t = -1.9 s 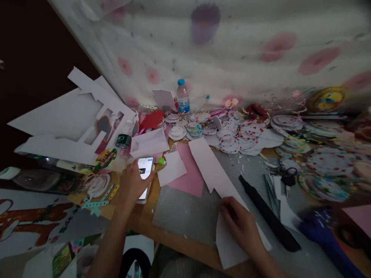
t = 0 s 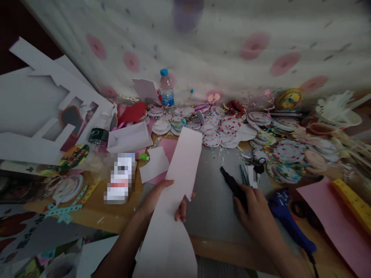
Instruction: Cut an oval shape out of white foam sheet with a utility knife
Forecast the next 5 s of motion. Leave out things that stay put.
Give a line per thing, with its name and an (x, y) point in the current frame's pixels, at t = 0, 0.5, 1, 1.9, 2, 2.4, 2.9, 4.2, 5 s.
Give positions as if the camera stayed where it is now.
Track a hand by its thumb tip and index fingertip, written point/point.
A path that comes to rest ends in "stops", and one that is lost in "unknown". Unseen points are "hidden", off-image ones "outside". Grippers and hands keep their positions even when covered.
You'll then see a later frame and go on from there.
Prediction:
long white foam sheet: (173, 202) (179, 214) (174, 215) (173, 220) (172, 219) (172, 218) (173, 218) (173, 214) (171, 214)
black utility knife: (238, 192) (240, 204) (216, 223) (214, 217) (228, 197) (208, 225) (221, 201) (209, 210) (220, 193)
left hand: (173, 181)/(194, 199) (176, 199)/(197, 215) (178, 205)/(181, 236) (176, 212)/(183, 231) (173, 213)/(180, 232) (174, 213)/(179, 239) (174, 214)/(185, 228) (174, 213)/(180, 233) (170, 213)/(183, 224)
right hand: (235, 197)/(236, 185) (237, 209)/(234, 195) (216, 230)/(212, 217) (218, 217)/(215, 206) (226, 206)/(225, 195) (211, 232)/(208, 219) (221, 206)/(220, 195) (213, 217)/(210, 205) (219, 198)/(217, 189)

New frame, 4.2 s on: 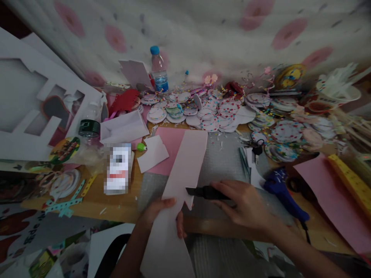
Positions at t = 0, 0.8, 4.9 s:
long white foam sheet: (174, 199) (172, 200) (132, 209)
black utility knife: (210, 193) (220, 176) (192, 219)
left hand: (175, 198)/(182, 216) (171, 199)/(184, 208) (134, 203)/(128, 191)
right hand: (214, 198)/(210, 188) (219, 181)/(217, 173) (189, 219)/(188, 215)

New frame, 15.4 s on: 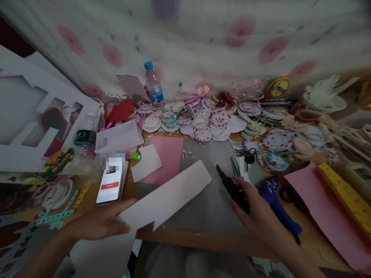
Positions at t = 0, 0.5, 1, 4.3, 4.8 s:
long white foam sheet: hidden hidden (167, 199) (175, 190) (173, 184)
black utility knife: (234, 191) (224, 171) (233, 164) stops
black marker with green cap: hidden hidden hidden (246, 153) (242, 205)
right hand: (235, 197)/(235, 178) (230, 174)/(227, 160) (265, 201)/(262, 190) (239, 164)/(249, 167) (234, 217)/(234, 193)

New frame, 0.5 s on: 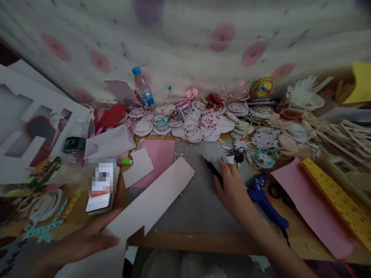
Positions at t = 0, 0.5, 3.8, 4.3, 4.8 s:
long white foam sheet: hidden (157, 204) (166, 194) (162, 188) (190, 220)
black utility knife: (214, 171) (223, 165) stops
black marker with green cap: hidden hidden (234, 153) (230, 205) (242, 245)
right hand: (219, 175)/(216, 161) (254, 199)/(250, 189) (227, 164)/(237, 167) (223, 218)/(221, 193) (246, 243)/(235, 227)

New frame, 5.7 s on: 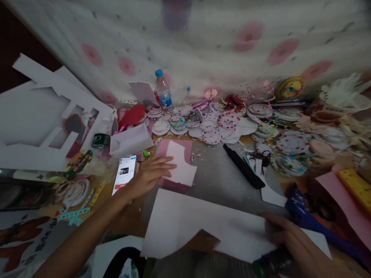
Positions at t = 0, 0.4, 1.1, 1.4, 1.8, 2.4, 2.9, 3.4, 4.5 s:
long white foam sheet: (220, 225) (216, 211) (213, 210) (213, 215) (217, 209) (210, 207) (210, 214) (206, 196) (214, 205)
black marker with green cap: (274, 261) (245, 232) (234, 220) (239, 230) (242, 222) (236, 223) (242, 233) (301, 228) (226, 182)
small notched white foam piece: (179, 164) (182, 177) (180, 175) (178, 175) (178, 175) (177, 173) (173, 175) (158, 183) (162, 201)
left hand: (163, 174)/(172, 179) (166, 190)/(176, 180) (164, 204)/(176, 178) (161, 203)/(175, 178) (158, 197)/(174, 179) (189, 205)/(193, 173) (192, 211)/(189, 183) (190, 206)/(174, 180) (166, 174)/(166, 175)
right hand: (275, 259)/(271, 244) (251, 238)/(251, 225) (248, 231)/(240, 215) (247, 234)/(243, 219) (251, 229)/(245, 215) (245, 232)/(243, 221) (247, 234)/(244, 224) (262, 201)/(277, 209) (212, 201)/(223, 201)

